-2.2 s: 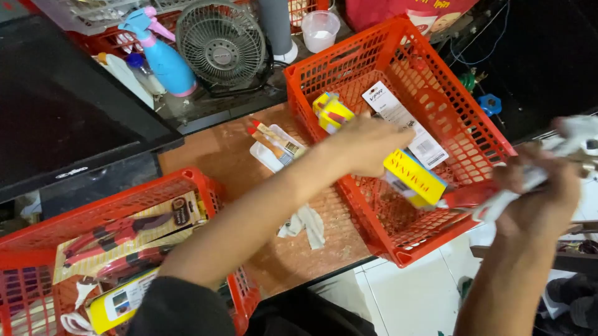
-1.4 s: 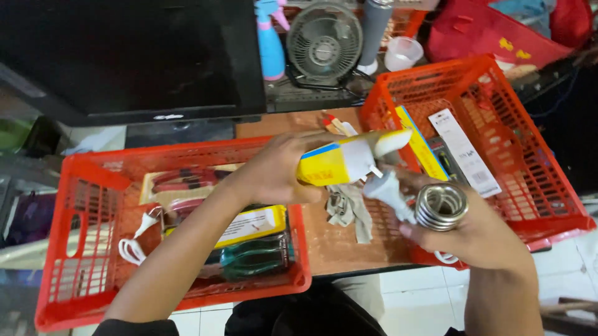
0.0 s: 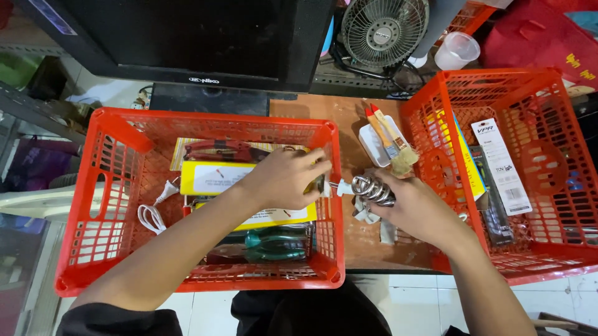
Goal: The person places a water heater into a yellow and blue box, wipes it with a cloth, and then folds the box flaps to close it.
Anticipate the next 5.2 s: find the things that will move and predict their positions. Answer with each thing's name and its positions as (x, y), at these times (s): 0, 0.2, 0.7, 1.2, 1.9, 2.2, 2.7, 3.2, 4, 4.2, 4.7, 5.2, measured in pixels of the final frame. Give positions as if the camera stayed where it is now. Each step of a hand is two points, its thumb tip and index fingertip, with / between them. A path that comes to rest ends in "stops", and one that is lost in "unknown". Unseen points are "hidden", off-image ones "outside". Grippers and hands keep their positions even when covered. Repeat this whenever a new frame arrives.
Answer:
yellow and blue heater box: (245, 180) (243, 183) (241, 184) (241, 189) (241, 186) (242, 188) (235, 200) (236, 189) (239, 193) (239, 192) (245, 196) (242, 196)
large coil water heater with red handle: (383, 194) (383, 195) (403, 204) (374, 202) (368, 184) (364, 203) (355, 207) (352, 201) stops
left hand: (314, 188)/(329, 167) (313, 195)/(330, 163) (314, 173)/(322, 163) (320, 168)/(325, 163) (313, 162)/(321, 158) (317, 167)/(326, 159) (320, 187)/(331, 164) (282, 213)/(288, 174) (301, 213)/(319, 180) (293, 212)/(313, 180) (300, 218)/(316, 182) (297, 221)/(312, 179)
right hand: (365, 205)/(372, 171) (366, 206)/(373, 171) (381, 221)/(382, 188) (357, 214)/(357, 182) (353, 203)/(352, 153) (354, 219)/(333, 184) (333, 225)/(325, 191) (338, 221)/(332, 187) (336, 218)/(335, 183) (337, 213)/(330, 181) (340, 205)/(335, 182) (349, 236)/(326, 183)

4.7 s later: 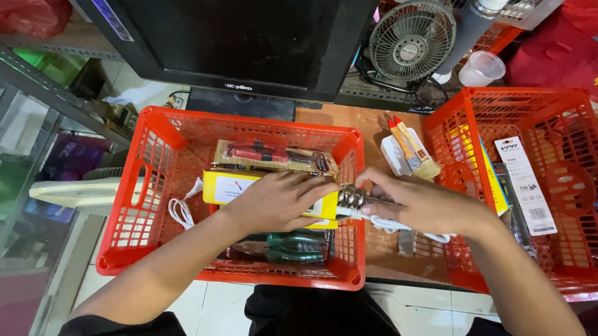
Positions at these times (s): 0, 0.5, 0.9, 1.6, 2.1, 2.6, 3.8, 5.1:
yellow and blue heater box: (271, 194) (269, 194) (264, 187) (268, 186) (267, 193) (260, 187) (260, 182) (259, 192)
large coil water heater with red handle: (376, 203) (371, 203) (368, 186) (372, 177) (365, 181) (368, 182) (372, 172) (357, 181)
left hand: (322, 219)/(340, 185) (320, 221)/(336, 182) (312, 211)/(323, 162) (313, 211)/(324, 163) (315, 218)/(326, 151) (312, 212)/(325, 158) (318, 202)/(302, 155) (311, 213)/(309, 164)
right hand: (363, 208)/(357, 187) (369, 239)/(349, 187) (370, 206)/(341, 165) (371, 189)/(349, 168) (364, 196)/(346, 188) (357, 191)/(346, 185) (418, 150)/(425, 129) (400, 153)/(386, 151)

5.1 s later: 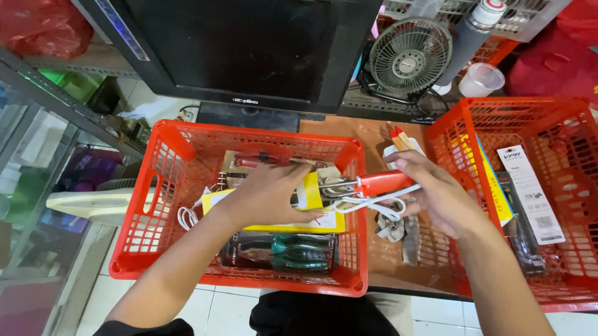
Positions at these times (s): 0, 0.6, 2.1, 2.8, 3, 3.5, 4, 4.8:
yellow and blue heater box: (264, 200) (272, 235) (270, 225) (264, 211) (266, 211) (269, 201) (274, 211) (261, 208)
large coil water heater with red handle: (359, 189) (351, 191) (347, 167) (346, 178) (347, 178) (350, 168) (350, 183) (338, 185)
left hand: (314, 220)/(313, 172) (318, 237)/(318, 214) (308, 208)/(326, 186) (318, 225)/(333, 160) (320, 226)/(338, 163) (314, 215)/(342, 192) (321, 229)/(339, 168) (311, 233)/(340, 163)
right hand: (399, 161)/(387, 160) (373, 157)/(371, 176) (367, 173)/(365, 158) (359, 190)/(378, 154) (355, 196)/(382, 158) (359, 176)/(393, 148) (345, 204)/(374, 156) (359, 192)/(358, 165)

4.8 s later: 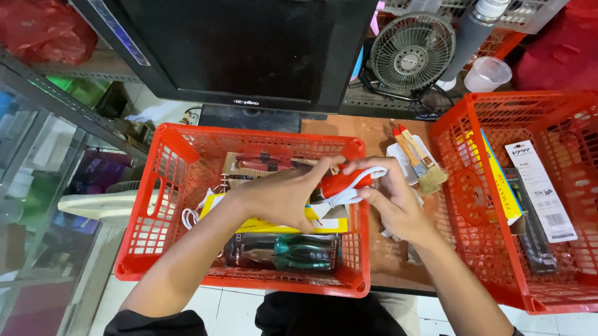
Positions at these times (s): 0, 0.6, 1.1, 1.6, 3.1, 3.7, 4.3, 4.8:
yellow and blue heater box: (262, 209) (260, 201) (261, 185) (269, 182) (271, 191) (274, 189) (278, 192) (279, 192)
left hand: (313, 233)/(342, 163) (305, 225)/(309, 179) (308, 209)/(316, 163) (316, 206)/(330, 168) (320, 216)/(340, 171) (321, 202)/(338, 164) (326, 206)/(337, 168) (328, 205)/(336, 168)
right hand: (360, 192)/(359, 164) (346, 196)/(364, 179) (340, 202)/(354, 182) (358, 184)/(366, 184) (351, 193)/(344, 184) (339, 213)/(340, 200) (345, 197)/(344, 182) (342, 191)/(342, 181)

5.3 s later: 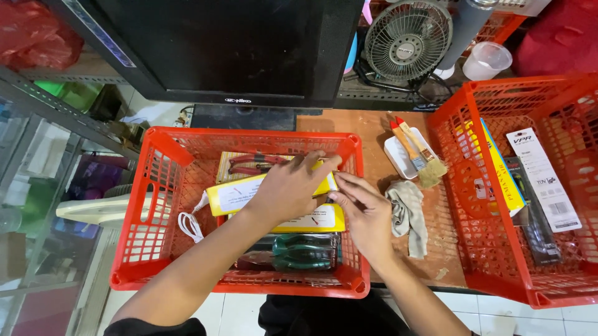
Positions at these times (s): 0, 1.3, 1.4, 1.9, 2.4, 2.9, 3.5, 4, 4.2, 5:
yellow and blue heater box: (271, 191) (279, 195) (281, 195) (314, 156) (299, 206) (301, 220) (306, 216) (307, 209) stops
left hand: (326, 197)/(335, 160) (329, 209)/(339, 150) (324, 222)/(332, 143) (319, 165)/(303, 139) (282, 241)/(320, 214) (283, 244)/(300, 230) (307, 221)/(327, 146) (339, 214)/(322, 162) (339, 213)/(327, 158) (337, 208)/(334, 160)
right hand: (331, 195)/(334, 177) (313, 194)/(323, 150) (324, 192)/(323, 165) (318, 222)/(341, 208) (365, 174)/(368, 136) (359, 172)/(344, 161) (364, 161)/(357, 158) (340, 168)/(330, 151) (340, 169)/(341, 151) (349, 185)/(344, 161)

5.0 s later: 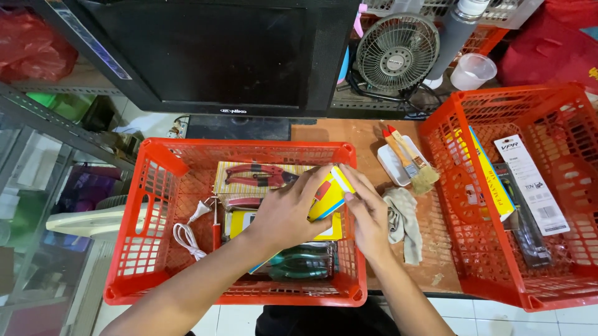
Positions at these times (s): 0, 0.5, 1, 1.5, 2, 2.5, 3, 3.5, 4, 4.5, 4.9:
yellow and blue heater box: (302, 215) (300, 216) (308, 209) (268, 205) (284, 209) stops
small coil water heater with white cord: (213, 230) (213, 230) (213, 230) (213, 230) (213, 230) (197, 236) (179, 228) (269, 240) (488, 208) (475, 209) (445, 197)
grey cloth: (404, 219) (404, 219) (404, 219) (404, 219) (404, 219) (404, 219) (404, 219) (414, 221) (437, 159) (468, 178) (452, 190)
left hand: (334, 216)/(331, 168) (333, 217)/(323, 172) (333, 219)/(323, 163) (311, 232)/(326, 195) (261, 205)/(264, 175) (224, 238)/(204, 193) (197, 210)/(197, 198) (256, 192)/(247, 165) (399, 198)/(403, 188) (403, 217)/(396, 204) (393, 212)/(381, 199)
right hand: (346, 193)/(341, 169) (349, 191)/(337, 172) (330, 198)/(331, 160) (380, 177)/(376, 157) (338, 203)/(342, 182) (292, 220)/(287, 207) (397, 198)/(390, 187) (416, 210)/(423, 197) (450, 156)/(433, 145) (513, 184)/(485, 161) (467, 154)/(471, 153)

